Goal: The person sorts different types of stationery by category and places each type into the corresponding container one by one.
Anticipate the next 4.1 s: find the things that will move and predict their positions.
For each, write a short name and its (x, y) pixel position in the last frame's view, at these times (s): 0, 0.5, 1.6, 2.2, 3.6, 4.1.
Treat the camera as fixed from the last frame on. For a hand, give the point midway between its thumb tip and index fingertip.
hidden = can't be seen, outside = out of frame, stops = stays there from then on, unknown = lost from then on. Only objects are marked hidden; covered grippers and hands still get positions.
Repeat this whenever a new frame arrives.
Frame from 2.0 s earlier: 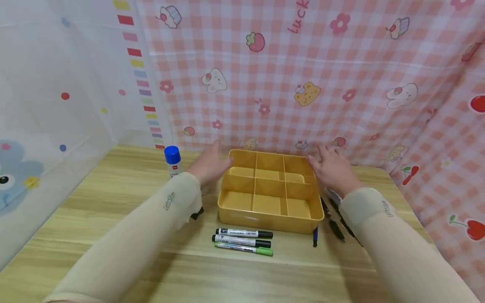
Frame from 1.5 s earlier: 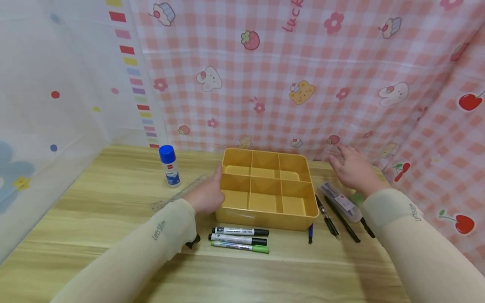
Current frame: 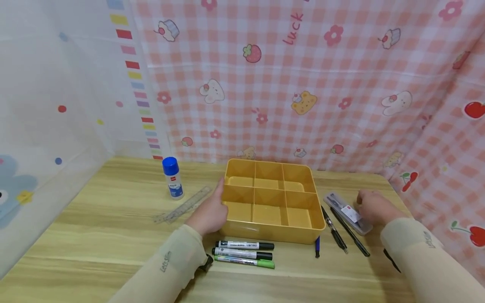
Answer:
small light green container: hidden hidden (329, 168) (299, 172) (288, 183) (288, 185)
right hand: (352, 202) (352, 204) (318, 170) (292, 171) (283, 181) (283, 182)

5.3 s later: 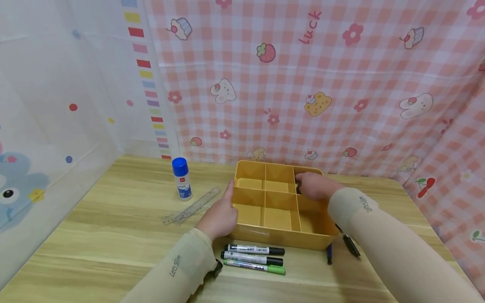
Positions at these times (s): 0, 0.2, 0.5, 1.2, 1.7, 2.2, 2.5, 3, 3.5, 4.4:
right hand: (292, 184) (292, 184) (292, 185) (292, 185) (292, 186) (292, 184) (292, 181) (292, 179) (303, 178) (342, 185)

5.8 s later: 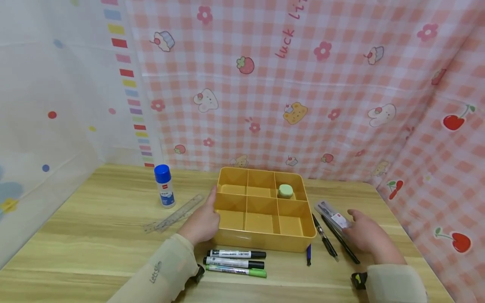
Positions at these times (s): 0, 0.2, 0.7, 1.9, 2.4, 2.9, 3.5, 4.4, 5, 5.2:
clear plastic compass case: (333, 216) (333, 216) (334, 217) (340, 211) (334, 203) (324, 205) (313, 213) (307, 219) stops
right hand: (341, 216) (340, 218) (341, 223) (347, 216) (345, 210) (336, 211) (327, 219) (319, 223) (315, 222) (313, 222)

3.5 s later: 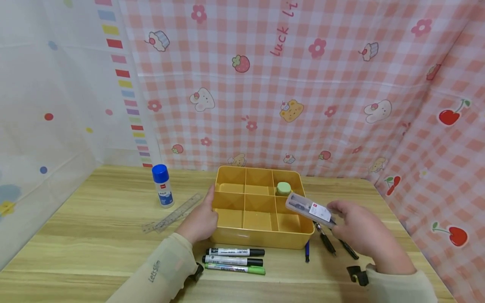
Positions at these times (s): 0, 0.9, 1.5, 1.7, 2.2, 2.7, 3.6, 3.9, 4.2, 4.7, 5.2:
clear plastic compass case: (311, 210) (304, 217) (301, 217) stops
right hand: (325, 216) (317, 220) (312, 219) (311, 219) (304, 218) (301, 219) (297, 211) (298, 208) (300, 208) (312, 205) (331, 216)

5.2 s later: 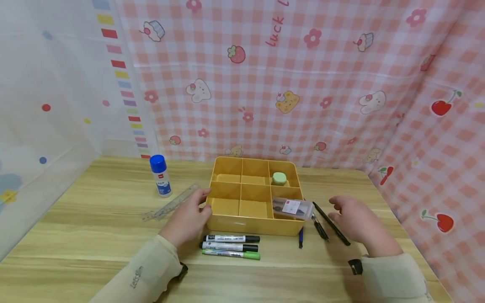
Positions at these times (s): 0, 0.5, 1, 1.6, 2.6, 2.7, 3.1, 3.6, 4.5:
slim black pen: (331, 223) (327, 224) (328, 223) (328, 199) (293, 167) (287, 166) (268, 165) (257, 171) (251, 175)
right hand: (325, 205) (334, 226) (336, 225) (334, 207) (304, 176) (299, 175) (282, 172) (274, 175) (264, 179)

